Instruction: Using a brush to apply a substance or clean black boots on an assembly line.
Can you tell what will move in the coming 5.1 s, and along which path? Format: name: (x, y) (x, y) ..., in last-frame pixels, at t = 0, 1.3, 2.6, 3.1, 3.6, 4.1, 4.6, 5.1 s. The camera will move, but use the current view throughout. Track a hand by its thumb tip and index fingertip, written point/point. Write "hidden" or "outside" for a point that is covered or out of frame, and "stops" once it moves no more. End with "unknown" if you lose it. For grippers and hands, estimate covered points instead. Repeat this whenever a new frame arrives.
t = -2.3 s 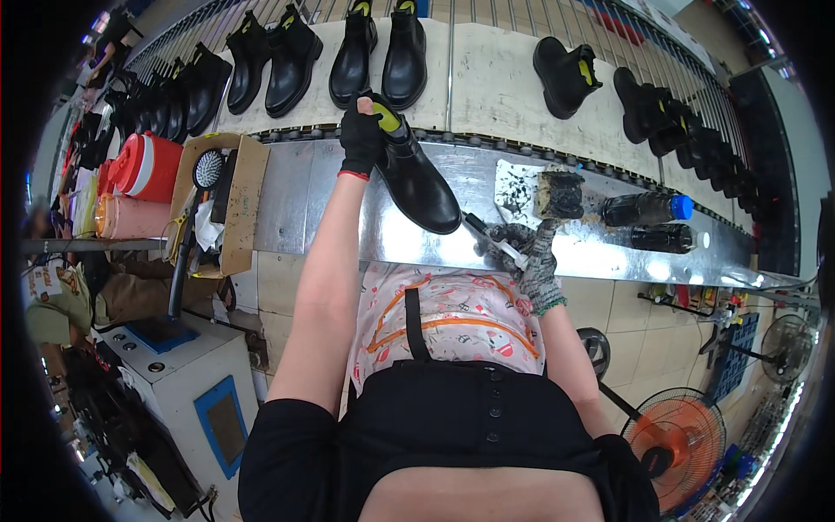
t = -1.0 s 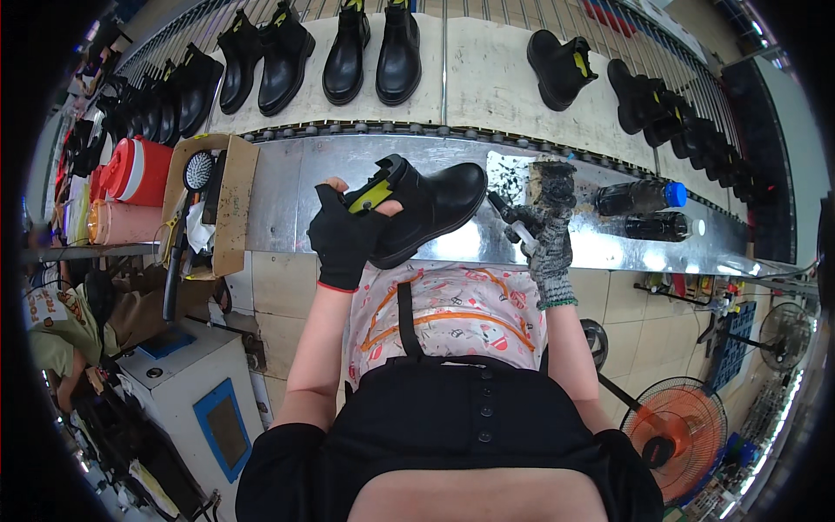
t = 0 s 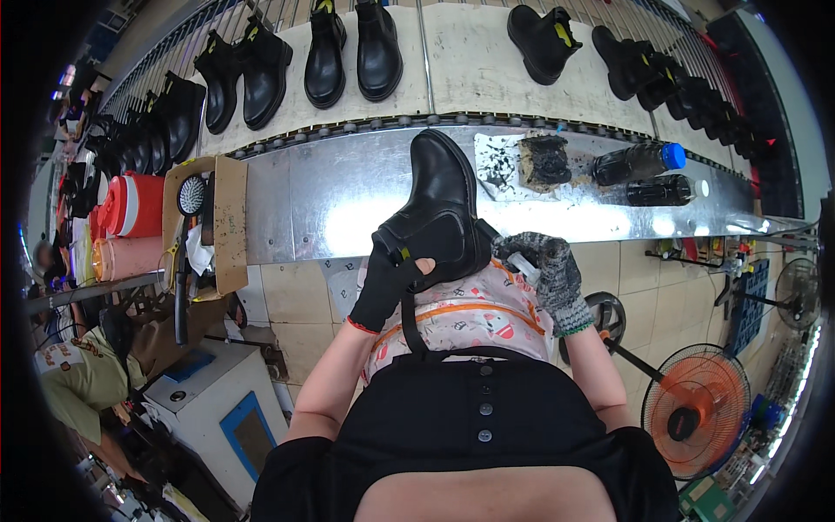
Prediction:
small applicator brush: (506, 251) (547, 213) (545, 214) (548, 222) (537, 228) (488, 193) (469, 198) (451, 190)
black ankle boot: (441, 215) (472, 89) (496, 39) stops
black ankle boot: (378, 52) (378, 52) (383, 120) (379, 178) (366, 182) (370, 207) (368, 208) (354, 186)
left hand: (428, 262)/(418, 225) (453, 96)/(449, 84) (388, 117)/(365, 105) (330, 96)/(371, 99) (276, 131)/(351, 159) (300, 198)/(371, 211) (293, 199)/(370, 212) (257, 158)/(339, 177)
right hand: (522, 242)/(503, 250) (533, 232)/(551, 209) (531, 222)/(541, 209) (539, 229)/(552, 213) (545, 231)/(549, 213) (508, 252)/(499, 219) (482, 286)/(480, 224) (475, 249)/(450, 218)

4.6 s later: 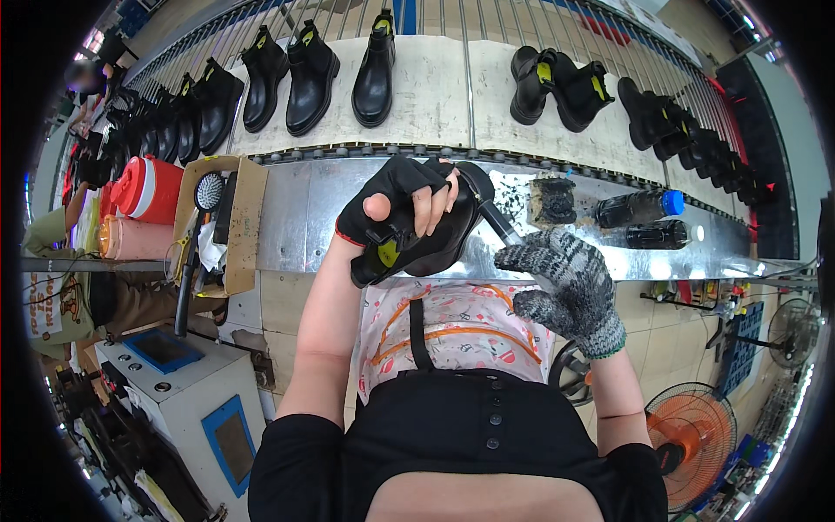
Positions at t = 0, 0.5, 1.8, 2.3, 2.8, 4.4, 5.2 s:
small applicator brush: (504, 231) (483, 221) (470, 244) (494, 236) (497, 226) (525, 268) (543, 253)
black ankle boot: (431, 228) (411, 208) (384, 182) (400, 182) (416, 208) (424, 202) (463, 72)
left hand: (354, 209)/(412, 233) (312, 162)/(384, 196) (285, 128)/(331, 129) (353, 134)/(324, 124) (400, 208)/(351, 200) (414, 248)/(418, 223) (457, 73)/(447, 66)
right hand: (507, 311)/(510, 255) (499, 278)/(481, 247) (505, 230)/(468, 243) (539, 216)/(494, 230) (500, 228)/(491, 225) (519, 285)/(537, 257) (531, 262)/(543, 243)

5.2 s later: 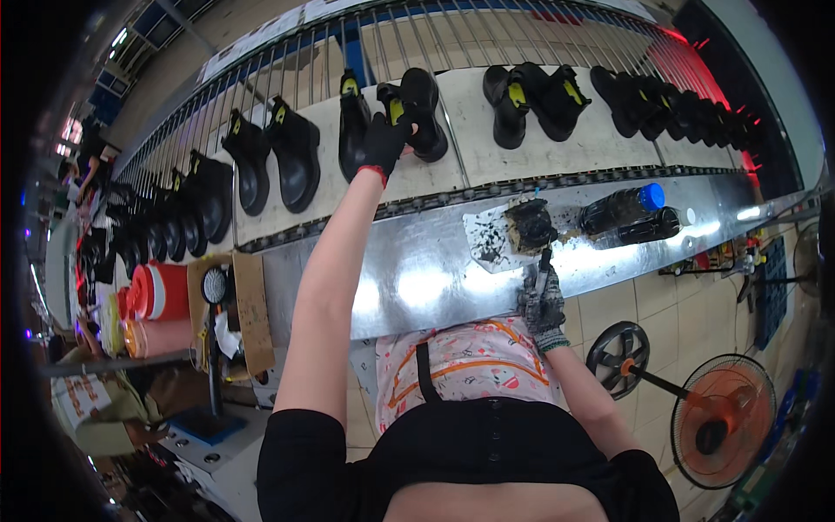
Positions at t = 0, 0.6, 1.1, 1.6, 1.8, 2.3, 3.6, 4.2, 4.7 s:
small applicator brush: (543, 271) (542, 281) (545, 268) (547, 276) (538, 291) (496, 262) (423, 264) (444, 287) (473, 283)
black ankle boot: (417, 115) (438, 113) stops
black ankle boot: (354, 128) (361, 118) (360, 225) (383, 267) (380, 272) (383, 280) (367, 267) (361, 254) (387, 235)
left hand: (412, 119)/(402, 112) (379, 149)/(343, 133) (378, 269)/(341, 235) (335, 198)/(361, 191) (349, 180)/(383, 215) (314, 220)/(364, 269) (288, 211)/(328, 250) (276, 213)/(315, 235) (307, 188)/(340, 183)
right hand: (533, 283)/(540, 262) (529, 293)/(536, 271) (536, 279)/(540, 260) (544, 288)/(551, 267) (541, 297)/(552, 274) (515, 299)/(507, 283) (448, 296)/(426, 287) (463, 297)/(456, 302) (512, 256)/(476, 279)

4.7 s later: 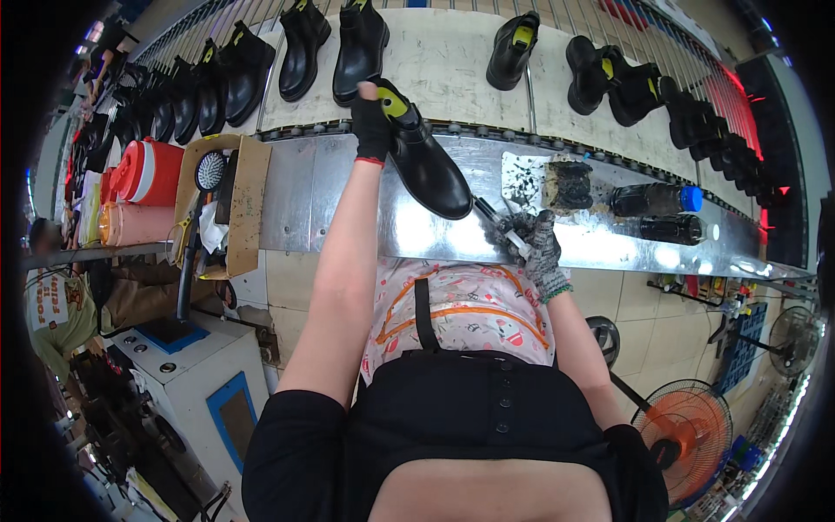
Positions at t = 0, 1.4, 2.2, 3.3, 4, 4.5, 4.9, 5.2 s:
small applicator brush: (501, 226) (526, 220) (520, 262) (583, 238) (556, 243) (553, 245) stops
black ankle boot: (420, 154) (444, 206) (463, 212) (466, 166) (467, 27) (468, 42) stops
black ankle boot: (360, 47) (360, 47) (360, 47) (360, 47) (360, 47) (381, 60) (398, 153) (414, 171)
left hand: (349, 82)/(384, 88) (427, 218)/(378, 196) (448, 258)/(450, 237) (438, 181)/(452, 179) (472, 41)/(437, 27) (395, 66)/(364, 66) (412, 165)/(379, 146) (404, 141)/(389, 122)
right hand: (550, 209)/(503, 223) (533, 222)/(526, 218) (535, 272)/(522, 271) (575, 263)/(588, 235) (542, 241)/(546, 238) (534, 248)/(546, 238) (539, 237)/(546, 232) (537, 246)/(561, 232)

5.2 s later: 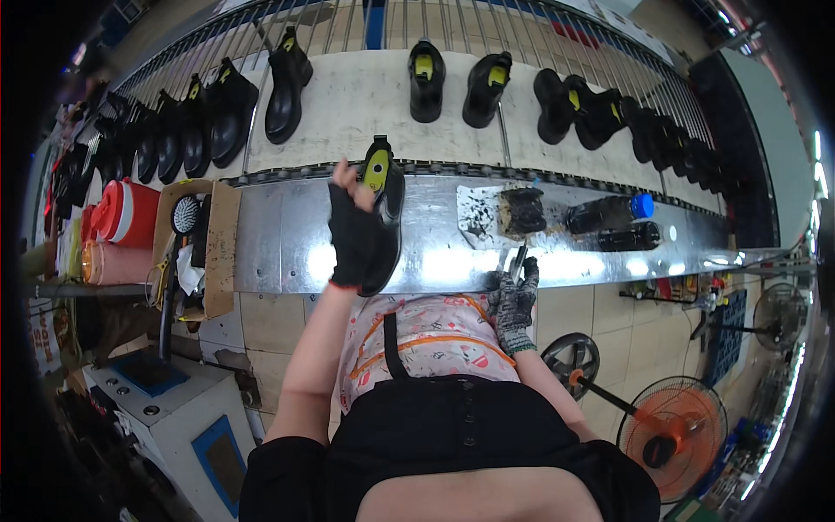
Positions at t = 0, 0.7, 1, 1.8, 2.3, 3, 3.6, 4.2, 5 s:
small applicator brush: (517, 268) (513, 275) (495, 267) (466, 248) (436, 238) (425, 255) (439, 263) (464, 246) (468, 243)
black ankle boot: (381, 215) (377, 220) (380, 244) (389, 248) (363, 228) (349, 199) (353, 196) (364, 199) (389, 232)
left hand: (370, 184)/(355, 166) (299, 181)/(362, 194) (284, 242)/(360, 247) (294, 253)/(373, 255) (261, 199)/(332, 210) (259, 146)/(308, 154) (262, 139)/(307, 147) (320, 151)/(296, 142) (382, 248)/(336, 233)
right hand: (505, 274)/(527, 258) (518, 276)/(525, 261) (511, 287)/(505, 274) (473, 318)/(471, 274) (456, 284)/(440, 270) (440, 262)/(429, 269) (459, 254)/(439, 262) (505, 226)/(466, 239) (468, 245)/(463, 241)

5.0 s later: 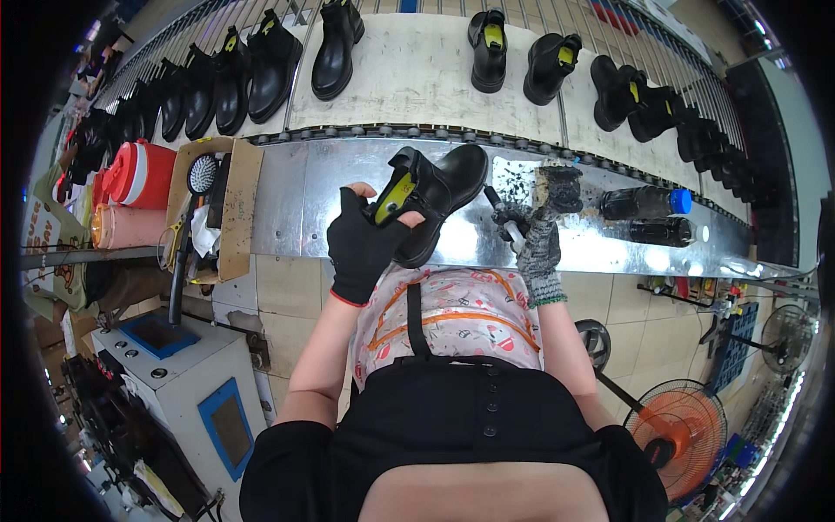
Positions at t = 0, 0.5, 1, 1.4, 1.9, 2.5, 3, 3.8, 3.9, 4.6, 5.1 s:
small applicator brush: (505, 217) (479, 239) (497, 265) (508, 270) (554, 248) (538, 250) (536, 253) (552, 257) (547, 247) (545, 250) (492, 205)
black ankle boot: (428, 198) (423, 204) (430, 206) (435, 198) (432, 125) (439, 46) stops
black ankle boot: (335, 48) (335, 48) (335, 48) (335, 48) (335, 48) (335, 48) (347, 45) (386, 190) (380, 189) (372, 203) (384, 205)
left hand: (418, 215)/(369, 195) (404, 251)/(378, 216) (424, 263)/(409, 233) (425, 243)/(421, 220) (417, 148)/(418, 134) (400, 31)/(353, 32) (368, 83)/(333, 70) (392, 200)/(378, 182) (367, 146)/(373, 139) (336, 129)/(371, 183) (355, 143)/(388, 197)
right hand: (505, 219)/(500, 215) (492, 241)/(476, 238) (518, 279)/(505, 278) (524, 305)/(512, 300) (555, 252)/(559, 242) (535, 248)/(533, 240) (532, 251)/(534, 241) (548, 247)/(560, 234) (548, 243)/(556, 228) (551, 255)/(553, 244) (502, 262)/(498, 231)

